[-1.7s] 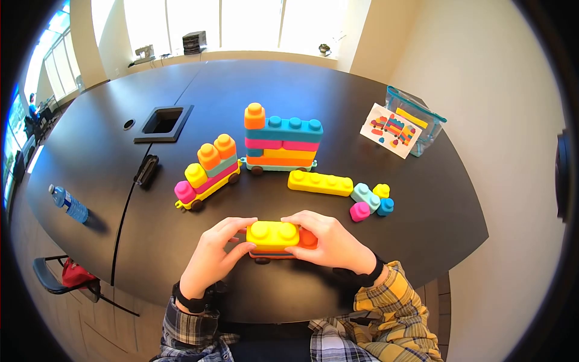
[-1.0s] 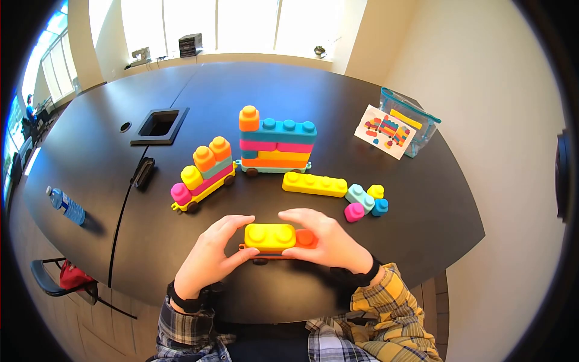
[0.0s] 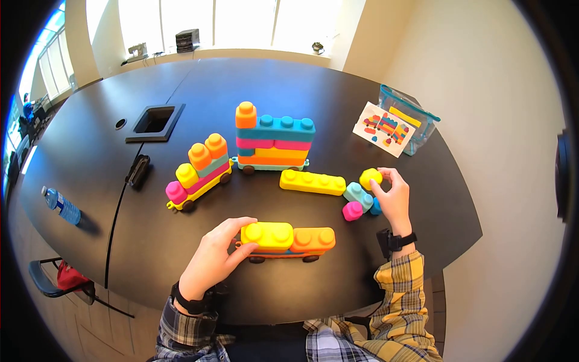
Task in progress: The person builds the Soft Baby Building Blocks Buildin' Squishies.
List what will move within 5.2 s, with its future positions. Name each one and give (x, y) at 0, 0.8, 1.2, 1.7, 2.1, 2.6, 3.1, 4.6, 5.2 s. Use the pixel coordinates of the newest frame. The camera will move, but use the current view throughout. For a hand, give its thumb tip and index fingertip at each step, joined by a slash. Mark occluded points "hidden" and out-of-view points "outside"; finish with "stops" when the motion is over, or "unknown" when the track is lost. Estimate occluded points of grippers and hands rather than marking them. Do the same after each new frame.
yellow single-stud block: (370, 178) (303, 235) (303, 241) stops
blue single-stud block: (375, 207) (375, 207) (375, 207) (378, 205) (378, 190) (328, 232) (327, 233) (325, 247) (325, 247)
long yellow four-stud block: (312, 182) (312, 182) (312, 182) (312, 182) (312, 182) (312, 182) (312, 182) (290, 225) (294, 225)
left hand: (253, 243)/(253, 218) (252, 243)/(252, 218) (250, 244)/(251, 218) (252, 243)/(252, 218) (254, 243)/(253, 219) (252, 243)/(252, 218) (251, 243)/(251, 218) (249, 234)/(251, 199) (256, 231)/(253, 204)
right hand: (372, 180)/(378, 171) (302, 241)/(303, 221) (339, 214)/(342, 194) (376, 204)/(380, 194) (376, 195)/(385, 186) (321, 240)/(326, 221) (320, 241)/(326, 222) (326, 237)/(318, 207) (332, 228)/(329, 206)

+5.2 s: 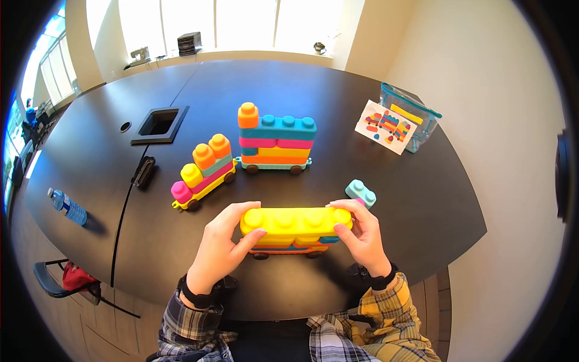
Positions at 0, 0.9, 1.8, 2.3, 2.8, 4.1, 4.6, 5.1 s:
orange block train car: (289, 249) (288, 251) (288, 251) (288, 251) (287, 252) (289, 251) (288, 249) (341, 197)
yellow two-stud block: (273, 241) (270, 243) (272, 244) (273, 243) (274, 242) (273, 242) (272, 243) (329, 175)
yellow single-stud block: (308, 240) (308, 240) (308, 240) (308, 240) (308, 240) (308, 240) (302, 240) (354, 188)
blue single-stud block: (329, 240) (329, 240) (329, 240) (329, 240) (329, 240) (329, 240) (325, 240) (371, 198)
long yellow four-stud block: (296, 221) (294, 225) (294, 225) (294, 235) (295, 235) (295, 235) (293, 234) (349, 173)
light blue two-stud block: (361, 193) (361, 193) (359, 172) (296, 218) (298, 218) (298, 218) (297, 215) (359, 155)
pink single-stud block: (360, 203) (360, 203) (360, 203) (360, 203) (360, 203) (341, 217) (339, 216) (387, 176)
left hand: (259, 227)/(256, 201) (257, 226)/(249, 198) (263, 229)/(256, 206) (262, 228)/(256, 207) (264, 228)/(257, 206) (266, 228)/(257, 206) (256, 243)/(250, 214) (317, 179)/(316, 152)
right hand: (333, 223)/(330, 202) (352, 210)/(357, 179) (363, 178)/(367, 169) (311, 224)/(301, 204) (334, 215)/(328, 177) (336, 231)/(336, 197) (321, 253)/(310, 216) (355, 213)/(360, 192)

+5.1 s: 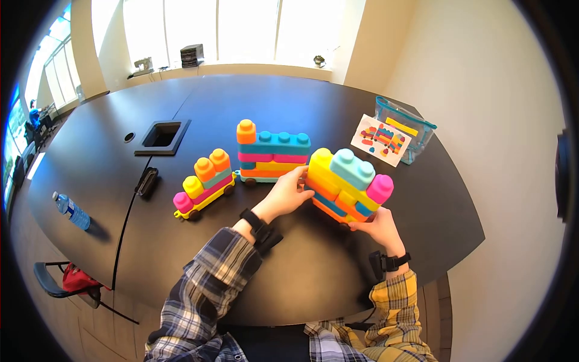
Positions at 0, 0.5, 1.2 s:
left hand: (312, 192)/(311, 166) (318, 190)/(313, 161) (112, 239)/(116, 247)
right hand: (349, 223)/(354, 204) (345, 218)/(351, 201) (426, 244)/(420, 248)

